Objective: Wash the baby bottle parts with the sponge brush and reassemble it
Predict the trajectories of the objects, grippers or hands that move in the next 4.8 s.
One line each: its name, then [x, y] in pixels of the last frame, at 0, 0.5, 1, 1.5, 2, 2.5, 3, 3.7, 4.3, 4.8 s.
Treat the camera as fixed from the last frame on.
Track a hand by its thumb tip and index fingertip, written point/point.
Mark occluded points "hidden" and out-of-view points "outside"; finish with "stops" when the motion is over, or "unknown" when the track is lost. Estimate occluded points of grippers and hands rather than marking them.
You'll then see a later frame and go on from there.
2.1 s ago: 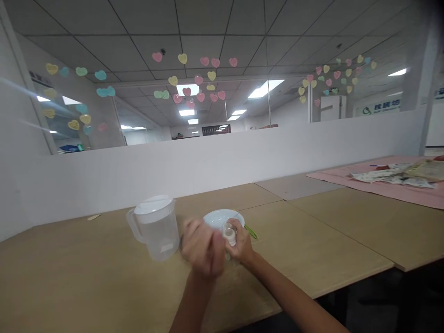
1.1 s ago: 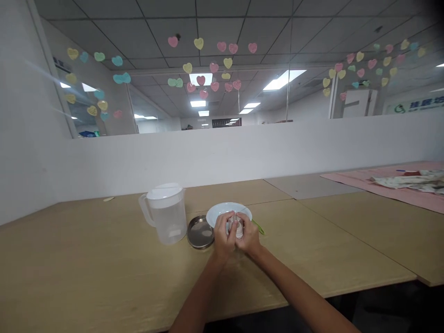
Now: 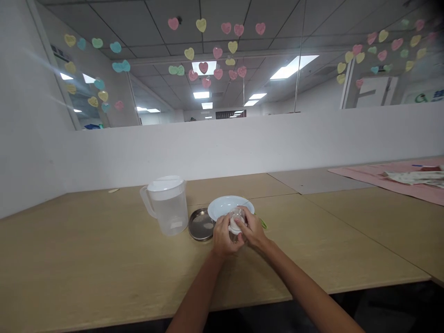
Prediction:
clear bottle cap: [238, 216] [248, 213] [250, 205] [244, 212] hidden hidden hidden hidden hidden hidden
white bottle screw ring: [235, 226] [236, 226] [238, 224] [237, 225] [237, 224] [237, 223] [237, 223] [237, 222] [239, 219] [240, 218]
left hand: [240, 234]/[234, 216] [240, 234]/[232, 210] [240, 232]/[236, 210] [241, 231]/[235, 210] [239, 230]/[234, 209] [240, 233]/[235, 209] [241, 233]/[232, 208] stops
right hand: [236, 220]/[235, 212] [243, 218]/[247, 203] [248, 212]/[252, 199] [248, 220]/[239, 208] [245, 218]/[235, 212] [238, 219]/[237, 220] [236, 222]/[234, 217] [233, 224]/[233, 213] unknown

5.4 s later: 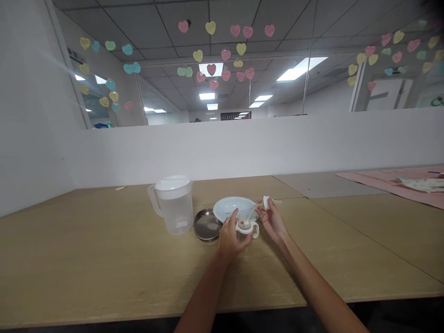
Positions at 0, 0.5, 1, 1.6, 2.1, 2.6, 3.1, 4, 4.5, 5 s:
white bottle screw ring: [266, 203] [267, 206] [259, 209] [250, 212] [253, 212] [253, 215] [256, 215] [259, 220] [260, 223] [262, 216]
silicone nipple with straw: [273, 202] [273, 205] [265, 207] [257, 209] [257, 210] [259, 210] [264, 207] hidden hidden hidden

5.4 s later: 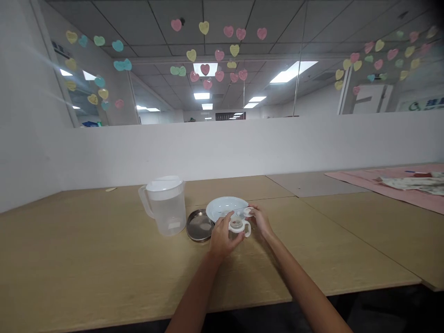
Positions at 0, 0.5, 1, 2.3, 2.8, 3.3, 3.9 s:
translucent plastic pitcher: [167, 205] [167, 205] [167, 205] hidden [189, 200] stops
white bottle screw ring: [248, 213] [241, 216] [241, 216] [238, 214] stops
left hand: [242, 233]/[234, 213] [242, 233]/[235, 214] [203, 218]/[181, 211] unknown
right hand: [250, 212]/[248, 206] [245, 215]/[243, 211] [248, 212]/[244, 211] [247, 211]/[244, 222] [245, 213]/[246, 227] stops

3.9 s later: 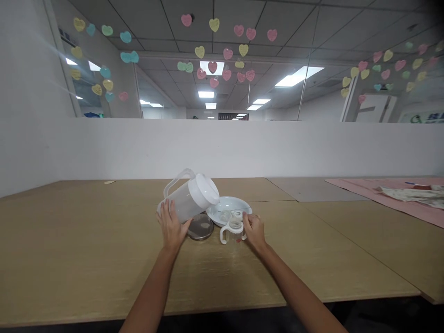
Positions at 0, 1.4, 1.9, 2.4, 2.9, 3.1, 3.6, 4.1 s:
translucent plastic pitcher: [190, 198] hidden [164, 197] [166, 202] stops
right hand: [244, 214]/[245, 228] [252, 210]/[247, 219] [256, 218]/[260, 213] [251, 221]/[254, 217] [249, 222]/[251, 219] stops

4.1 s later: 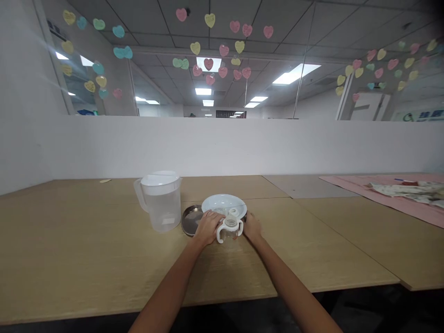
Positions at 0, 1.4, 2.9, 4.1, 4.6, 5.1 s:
silicone nipple with straw: hidden [216, 218] [208, 212] [209, 210] [209, 211] [207, 212]
yellow sponge brush with green handle: hidden [253, 206] [235, 208] [233, 208] [232, 208] [231, 211]
left hand: [224, 224]/[228, 220] [218, 221]/[221, 215] [216, 210]/[210, 212] [209, 207]/[214, 211] [211, 210]/[212, 210] [210, 214]/[212, 209]
right hand: [242, 219]/[244, 216] [257, 214]/[255, 213] [248, 212]/[246, 220] [247, 214]/[243, 217] stops

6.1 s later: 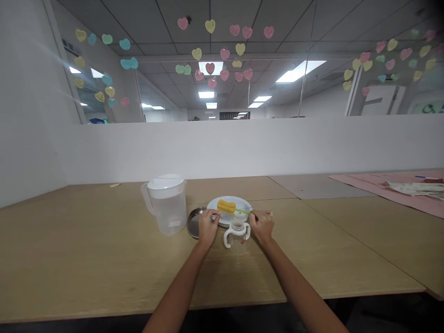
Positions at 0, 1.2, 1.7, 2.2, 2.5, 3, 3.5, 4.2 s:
silicone nipple with straw: [214, 216] [209, 211] [209, 208] [207, 203] [206, 203] [201, 201] [197, 203] [198, 212]
yellow sponge brush with green handle: [239, 210] [236, 213] [237, 210] [235, 207] [232, 209] [232, 210] [245, 201] [245, 207]
left hand: [218, 216]/[220, 217] [211, 209]/[211, 209] [214, 208]/[209, 206] [208, 206]/[207, 205] [206, 205]/[205, 204] [203, 205]/[201, 204] [197, 205]/[197, 205] [201, 216]/[204, 211]
right hand: [254, 214]/[250, 218] [252, 216]/[248, 219] [252, 214]/[249, 219] [250, 214]/[245, 212] [248, 213]/[241, 211] [248, 212]/[242, 211] [257, 209]/[253, 206] [257, 210]/[254, 209]

